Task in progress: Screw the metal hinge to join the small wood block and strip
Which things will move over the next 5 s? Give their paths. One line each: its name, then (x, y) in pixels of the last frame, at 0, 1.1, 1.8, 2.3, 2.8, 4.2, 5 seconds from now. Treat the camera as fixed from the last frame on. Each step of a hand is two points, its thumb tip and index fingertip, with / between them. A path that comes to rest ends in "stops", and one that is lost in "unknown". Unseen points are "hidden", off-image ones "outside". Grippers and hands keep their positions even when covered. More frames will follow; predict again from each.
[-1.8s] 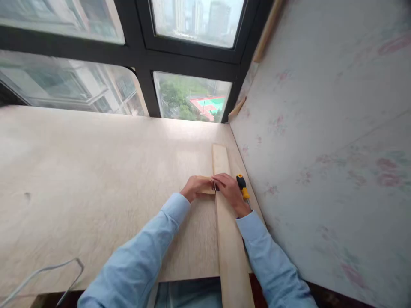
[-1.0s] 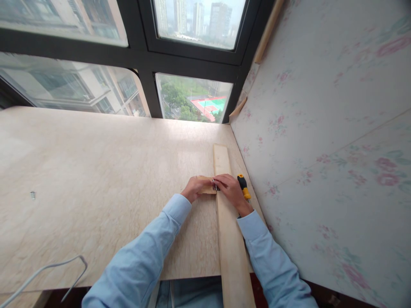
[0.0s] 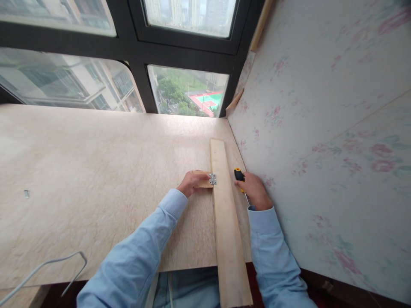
yellow and black screwdriver: (241, 184) (238, 167) (231, 149) (222, 156) (223, 155) (221, 155) (220, 151)
right hand: (237, 182)/(239, 181) (241, 164)/(241, 159) (232, 151)/(235, 139) (224, 159)/(225, 146) (225, 157)/(228, 147) (220, 160)/(229, 145) (222, 156)/(219, 141)

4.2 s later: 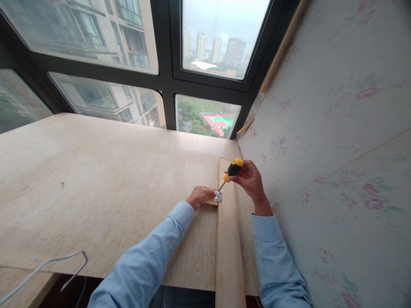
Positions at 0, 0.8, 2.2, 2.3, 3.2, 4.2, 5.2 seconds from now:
right hand: (228, 179)/(238, 166) (230, 175)/(229, 161) (226, 174)/(228, 163) (226, 173)/(228, 164) (220, 174)/(232, 163) (227, 175)/(231, 161) (222, 175)/(231, 159)

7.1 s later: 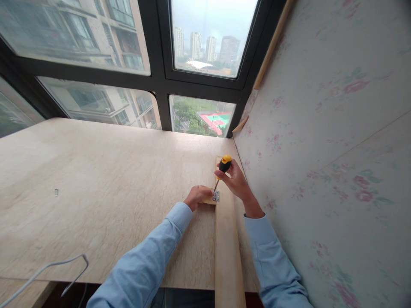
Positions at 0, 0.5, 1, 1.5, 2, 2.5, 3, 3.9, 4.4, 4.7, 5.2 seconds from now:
right hand: (215, 171)/(221, 166) (213, 173)/(225, 162) (216, 173)/(224, 163) (220, 174)/(222, 161) (222, 174)/(225, 157) (220, 175)/(224, 157) (217, 177)/(223, 158) (214, 179)/(222, 171) (220, 178)/(223, 158) (212, 172)/(227, 165) (220, 174)/(222, 161)

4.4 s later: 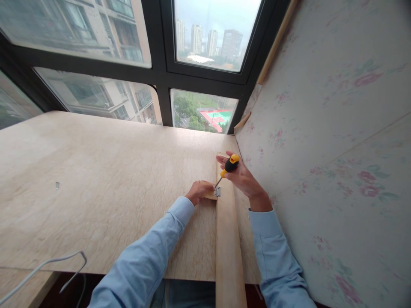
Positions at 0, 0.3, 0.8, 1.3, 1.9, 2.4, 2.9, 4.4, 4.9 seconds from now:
right hand: (222, 173)/(226, 153) (214, 167)/(229, 160) (222, 169)/(225, 156) (220, 163)/(231, 149) (217, 165)/(226, 156) (218, 170)/(219, 161) (219, 170)/(217, 161) (220, 169)/(221, 161) (223, 165)/(224, 155)

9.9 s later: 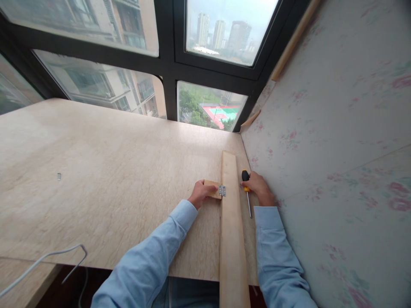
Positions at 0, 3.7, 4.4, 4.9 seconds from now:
small silver screw: (59, 175) (189, 182) (223, 187) (225, 187)
right hand: (242, 184)/(247, 179) (199, 178)/(199, 178) (224, 187)/(223, 185) (227, 185)/(225, 185)

